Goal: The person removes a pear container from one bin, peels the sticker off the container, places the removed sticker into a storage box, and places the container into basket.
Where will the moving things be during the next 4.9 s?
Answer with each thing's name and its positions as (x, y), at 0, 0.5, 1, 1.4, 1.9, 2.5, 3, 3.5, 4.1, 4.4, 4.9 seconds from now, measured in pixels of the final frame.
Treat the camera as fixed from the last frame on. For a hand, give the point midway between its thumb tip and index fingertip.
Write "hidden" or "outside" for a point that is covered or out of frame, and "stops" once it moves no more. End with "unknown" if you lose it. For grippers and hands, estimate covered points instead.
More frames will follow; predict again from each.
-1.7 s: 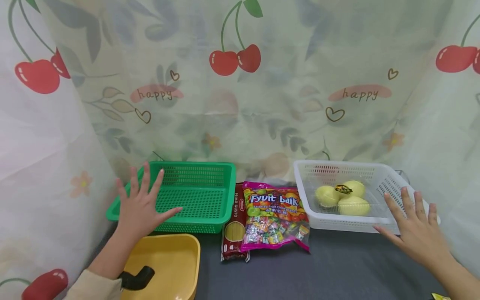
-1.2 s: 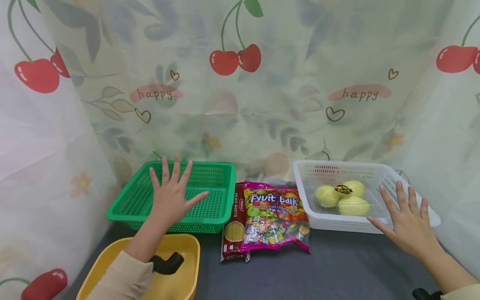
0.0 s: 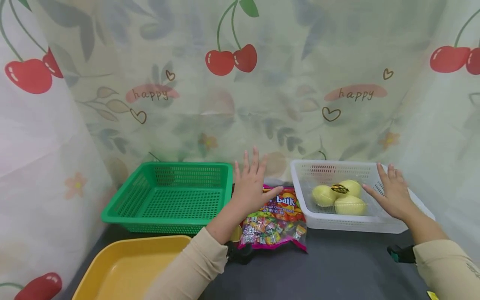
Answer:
black and gold sticker: (341, 188) (341, 188) (341, 188) (341, 188) (341, 188) (341, 188) (336, 183) stops
left hand: (274, 169) (284, 176) (296, 183) (301, 189) (305, 198) stops
right hand: (367, 172) (365, 167) (364, 167) (359, 176) (361, 185) (364, 189) (365, 188) unknown

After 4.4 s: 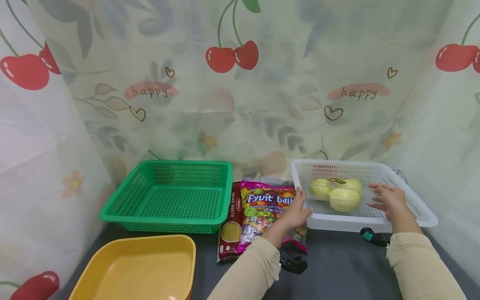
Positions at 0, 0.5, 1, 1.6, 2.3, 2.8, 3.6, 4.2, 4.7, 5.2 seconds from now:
clear plastic container of pears: (341, 193) (341, 192) (342, 191) (345, 189) (351, 187) (352, 188) (348, 199) (338, 208) (326, 211) (313, 217)
black and gold sticker: (337, 180) (337, 180) (339, 179) (343, 178) (349, 175) (352, 176) (348, 186) (336, 196) (326, 200) (312, 206)
right hand: (365, 186) (367, 185) (372, 185) (376, 186) (387, 190) (391, 191) (392, 203) (384, 209) (376, 215) (356, 225)

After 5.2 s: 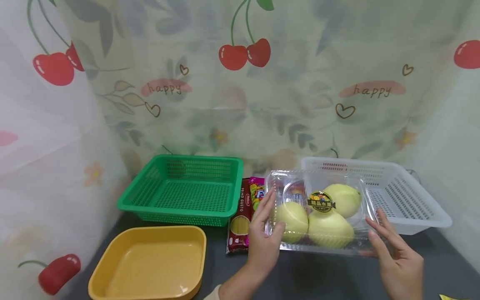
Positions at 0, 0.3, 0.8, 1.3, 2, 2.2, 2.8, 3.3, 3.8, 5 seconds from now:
clear plastic container of pears: (321, 213) (317, 218) (301, 227) (288, 231) (275, 243) (274, 250) (272, 268) (272, 276) stops
black and gold sticker: (321, 202) (318, 208) (302, 217) (288, 220) (276, 233) (275, 241) (274, 262) (273, 270) stops
left hand: (278, 203) (274, 210) (260, 220) (246, 224) (236, 238) (235, 245) (234, 266) (235, 272) stops
right hand: (365, 223) (367, 224) (353, 231) (337, 236) (325, 246) (324, 251) (320, 277) (322, 286) unknown

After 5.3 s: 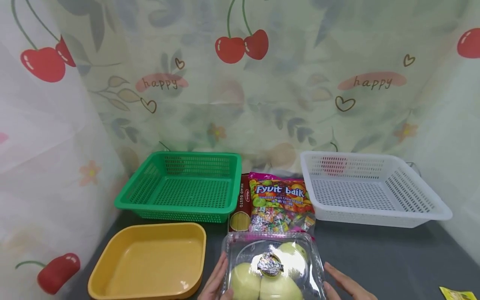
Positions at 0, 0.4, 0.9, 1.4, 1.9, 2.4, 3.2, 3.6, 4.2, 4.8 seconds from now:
right hand: (319, 266) (322, 251) (301, 235) (282, 237) (276, 239) (267, 236) (268, 247) (268, 248) (266, 252) (267, 253)

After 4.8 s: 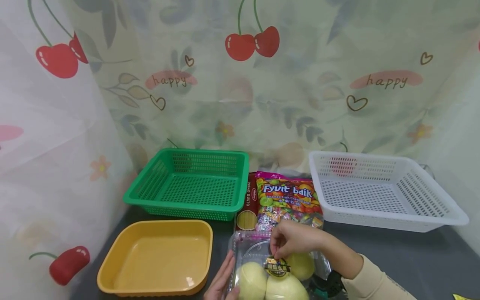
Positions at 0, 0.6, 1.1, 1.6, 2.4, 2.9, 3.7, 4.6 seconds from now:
black and gold sticker: (277, 266) (278, 266) (278, 265) (278, 264) (279, 252) (277, 252) (270, 241) (248, 231)
left hand: (239, 265) (239, 264) (238, 265) (239, 265) (239, 266) (240, 264) (234, 264) (169, 247)
right hand: (273, 253) (274, 251) (276, 250) (275, 250) (276, 239) (274, 237) (268, 227) (247, 218)

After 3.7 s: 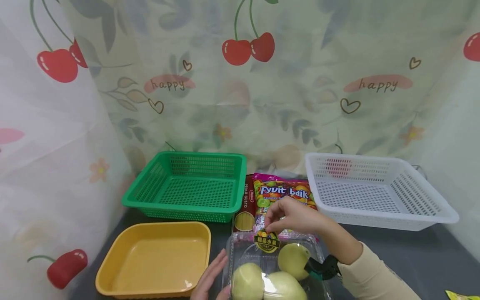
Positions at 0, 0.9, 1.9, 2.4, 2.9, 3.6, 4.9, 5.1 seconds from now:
black and gold sticker: (267, 241) (245, 231) (227, 228) (220, 228) (211, 228) (188, 231) (163, 244) (161, 244)
left hand: (232, 264) (168, 248) (106, 244) (109, 247) (113, 248) stops
right hand: (265, 227) (245, 218) (228, 215) (221, 215) (213, 215) (189, 218) (166, 230) (164, 231)

